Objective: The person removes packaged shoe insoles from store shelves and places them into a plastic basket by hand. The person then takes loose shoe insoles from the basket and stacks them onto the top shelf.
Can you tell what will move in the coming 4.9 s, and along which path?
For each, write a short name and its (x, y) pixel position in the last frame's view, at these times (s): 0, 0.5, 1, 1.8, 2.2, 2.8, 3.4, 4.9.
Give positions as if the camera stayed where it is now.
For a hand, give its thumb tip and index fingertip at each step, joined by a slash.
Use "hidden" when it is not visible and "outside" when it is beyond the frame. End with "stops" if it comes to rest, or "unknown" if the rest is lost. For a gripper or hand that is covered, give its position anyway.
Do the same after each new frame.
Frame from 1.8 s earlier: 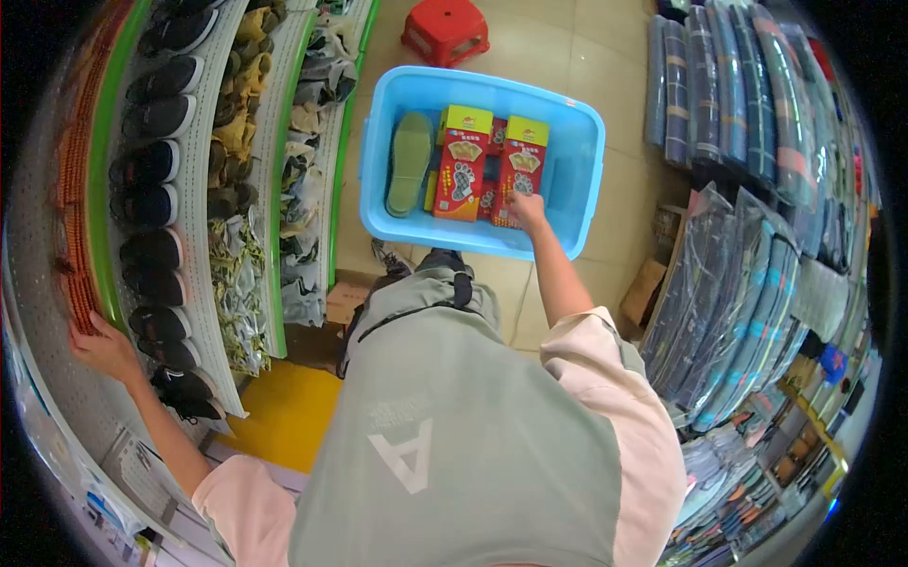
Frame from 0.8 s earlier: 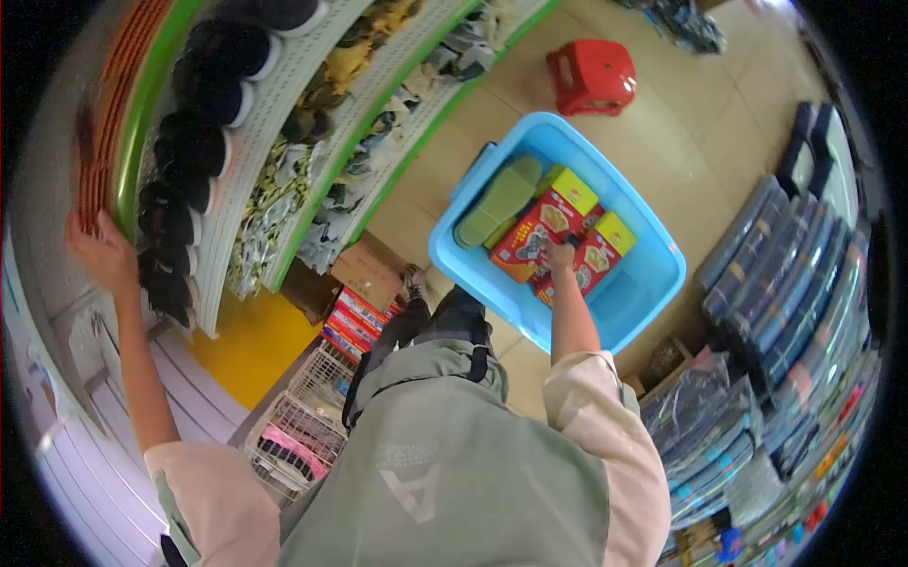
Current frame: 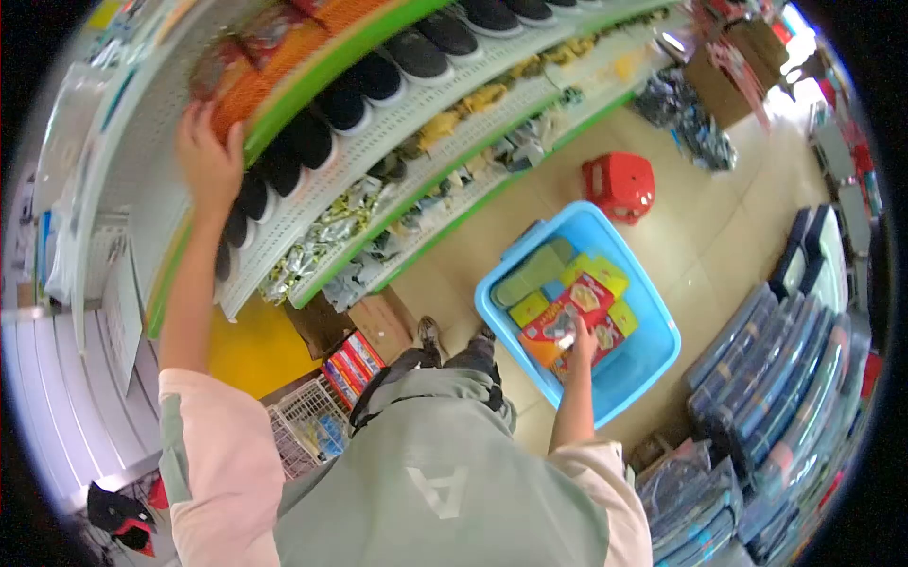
stack of red and yellow insole packs: (570, 312) (522, 292) (234, 232) (182, 216) (191, 160) (190, 155) (194, 160) (201, 161)
left hand: (235, 121)/(211, 101) (389, 342)/(394, 272) (191, 295)/(189, 238) (136, 270)/(150, 232) (155, 168)/(156, 168) (154, 182)/(137, 168) (176, 196)/(151, 166) (169, 194)/(150, 169)
right hand: (578, 316)/(585, 319) (524, 327)/(536, 311) (323, 306)/(327, 278) (379, 309)/(377, 298) (387, 313)/(385, 303) (368, 307)/(369, 301) (202, 193)/(201, 168) (209, 121)/(200, 115)

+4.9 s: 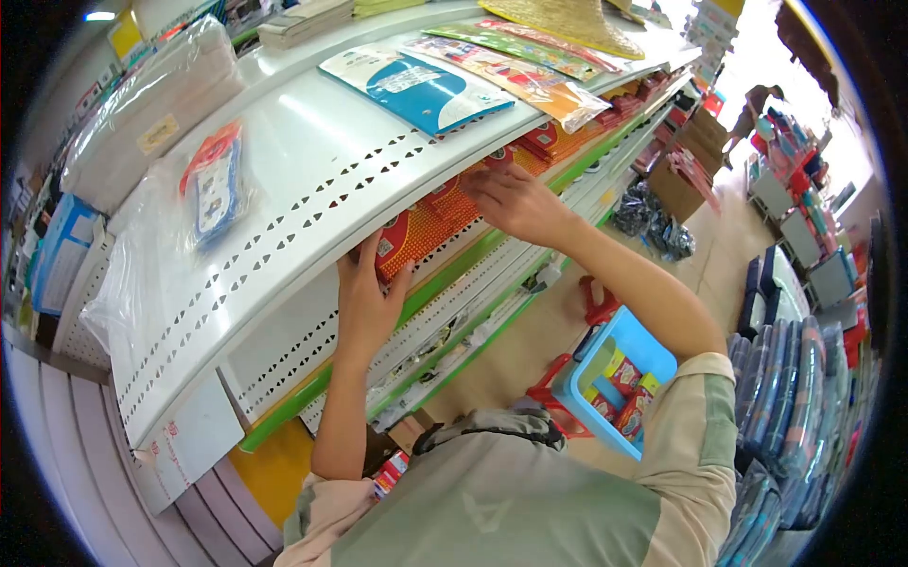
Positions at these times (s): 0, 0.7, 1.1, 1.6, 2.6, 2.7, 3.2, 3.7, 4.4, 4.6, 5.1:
stack of red and yellow insole packs: (407, 241) (408, 239) (407, 238) (408, 237) (381, 221) stops
stack of red and yellow insole packs: (637, 407) (637, 407) (637, 407) (637, 407) (637, 407) (637, 407) (637, 407) (638, 409) (646, 404) (663, 394) (635, 348)
left hand: (406, 264)/(379, 223) (412, 265)/(381, 224) (412, 266)/(381, 224) (412, 265)/(381, 224) (411, 259)/(378, 225) (403, 253)/(365, 226) (585, 341)/(586, 328) (622, 425)/(622, 417) (635, 420)/(634, 411) (632, 419)/(631, 409) (636, 395)/(610, 359)
right hand: (488, 206)/(483, 195) (488, 206)/(486, 199) (492, 209)/(477, 191) (486, 214)/(474, 192) (662, 334)/(669, 325) (667, 375)/(671, 371) (641, 436)/(643, 439) (635, 419)/(641, 425) (643, 408)/(647, 411) (661, 403)/(662, 399) (638, 385)/(632, 353)

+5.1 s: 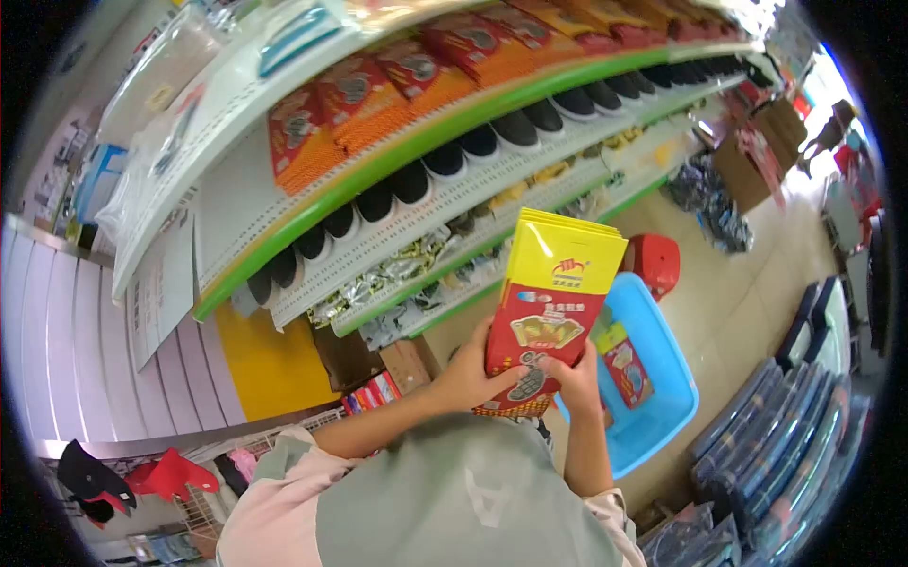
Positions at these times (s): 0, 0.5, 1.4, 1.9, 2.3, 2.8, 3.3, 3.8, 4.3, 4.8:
stack of red and yellow insole packs: (546, 312) (247, 267) (261, 185) (261, 187) (261, 195) (264, 175) stops
left hand: (523, 371)/(505, 314) (224, 281)/(232, 264) (235, 163)/(238, 154) (239, 174)/(235, 163) (236, 174)/(236, 169) (467, 367)/(473, 359) (520, 383)/(523, 379) (527, 396)/(529, 389) (536, 395)/(537, 390) (544, 401)/(545, 395)
right hand: (540, 361)/(554, 320) (401, 326)/(404, 301) (409, 346)/(408, 333) (400, 339)/(400, 327) (422, 348)/(423, 337) (590, 391)/(588, 391) (607, 411)/(612, 407) (597, 397)/(608, 387) (628, 392)/(636, 404) (632, 384)/(640, 401)

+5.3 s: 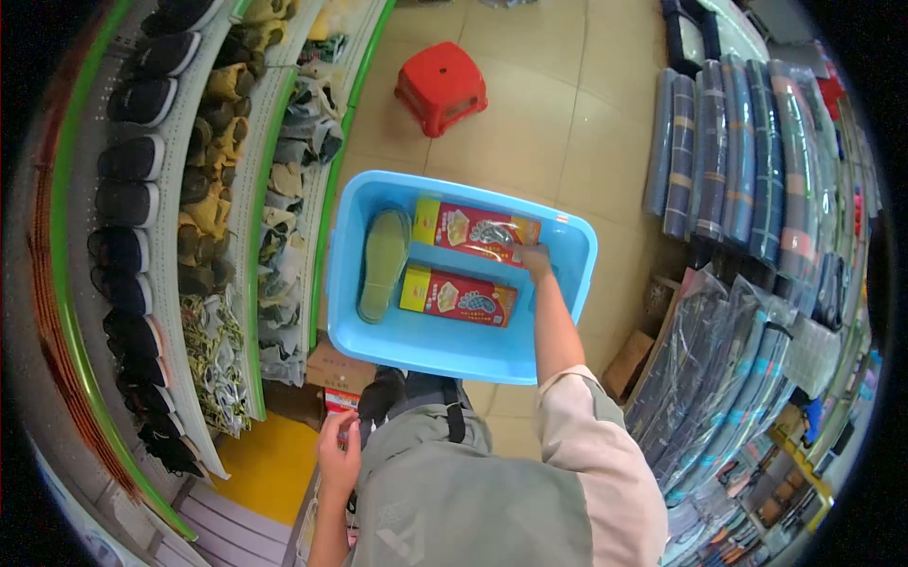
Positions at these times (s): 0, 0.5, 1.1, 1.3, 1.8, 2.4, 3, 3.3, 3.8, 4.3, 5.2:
stack of red and yellow insole packs: (477, 231) (535, 297) (198, 460) (180, 504) (179, 537) (167, 536) (135, 497) (133, 478) (134, 480) (134, 487) (135, 493)
left hand: (354, 427)/(352, 416) (353, 444)/(350, 433) (241, 523)/(209, 494) (208, 537)/(192, 524) (203, 559)/(188, 548) (168, 554)/(162, 539) (121, 505)/(118, 498) (123, 489)/(116, 483) (124, 489)/(118, 483) (124, 493)/(117, 487) (154, 539)/(142, 539)
right hand: (507, 242)/(517, 243) (559, 325)/(577, 310) (265, 509)/(251, 465) (221, 539)/(209, 502) (232, 504)/(232, 493) (230, 496)/(229, 488) (260, 495)/(260, 491) (254, 494)/(256, 491) (254, 494)/(255, 492) (261, 490)/(261, 488) (338, 440)/(338, 433)

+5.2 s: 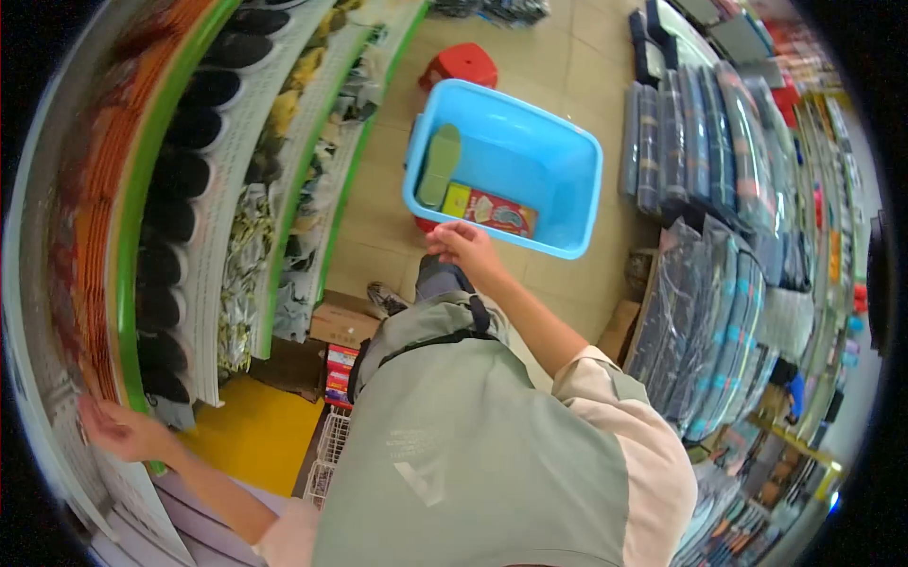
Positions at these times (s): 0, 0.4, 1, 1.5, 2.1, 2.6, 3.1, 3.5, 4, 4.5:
stack of red and yellow insole packs: (490, 211) (490, 211) (490, 211) (485, 209) (512, 182) (495, 136) (269, 312) (194, 489) (124, 491) (105, 446)
left hand: (100, 404)/(78, 399) (416, 306)/(411, 293) (447, 318)/(439, 314) (462, 318)/(453, 315) (456, 277)/(447, 271) (442, 261)/(431, 249) (317, 371)/(259, 357) (238, 513)/(206, 494) (124, 501)/(122, 485) (96, 447)/(98, 438)
right hand: (443, 231)/(439, 230) (520, 209)/(525, 201) (498, 213)/(503, 200) (500, 216)/(503, 204) (527, 195)/(531, 185) (518, 166)/(521, 152) (312, 333)/(304, 299) (264, 456)/(255, 430) (284, 417)/(279, 403) (295, 392)/(288, 384)

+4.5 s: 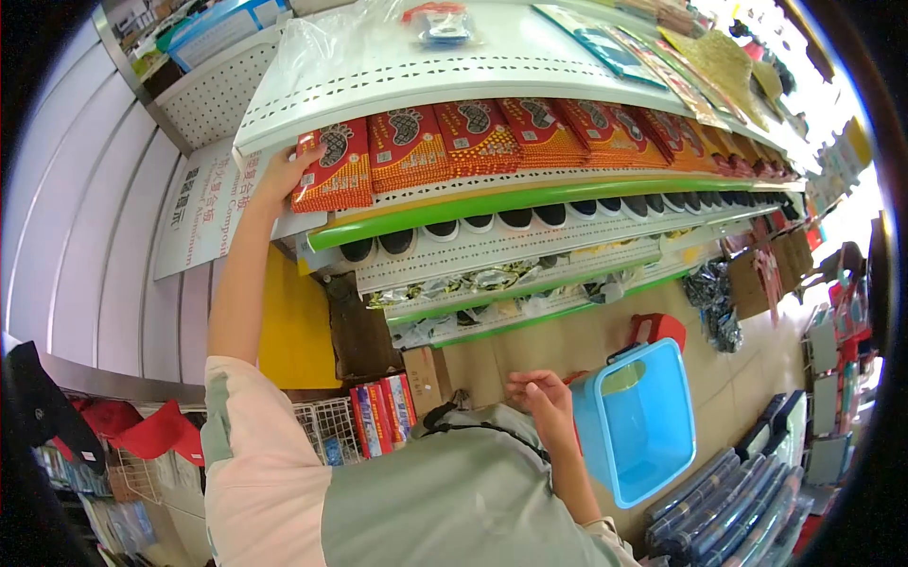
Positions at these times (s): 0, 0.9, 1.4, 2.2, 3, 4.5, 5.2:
bundle of green insoles: (621, 380) (621, 380) (621, 380) (621, 380) (617, 378) (538, 460) (544, 458)
left hand: (324, 149)/(314, 150) (333, 151)/(325, 148) (322, 144)/(313, 150) (513, 383)/(513, 382) (595, 439)/(590, 440) (524, 417)/(539, 376) (501, 412)/(517, 385)
right hand: (529, 387)/(524, 378) (520, 377)/(516, 369) (532, 378)/(527, 371) (624, 397)/(619, 397) (611, 384)/(606, 385) (544, 477)/(518, 462) (552, 470)/(532, 452)

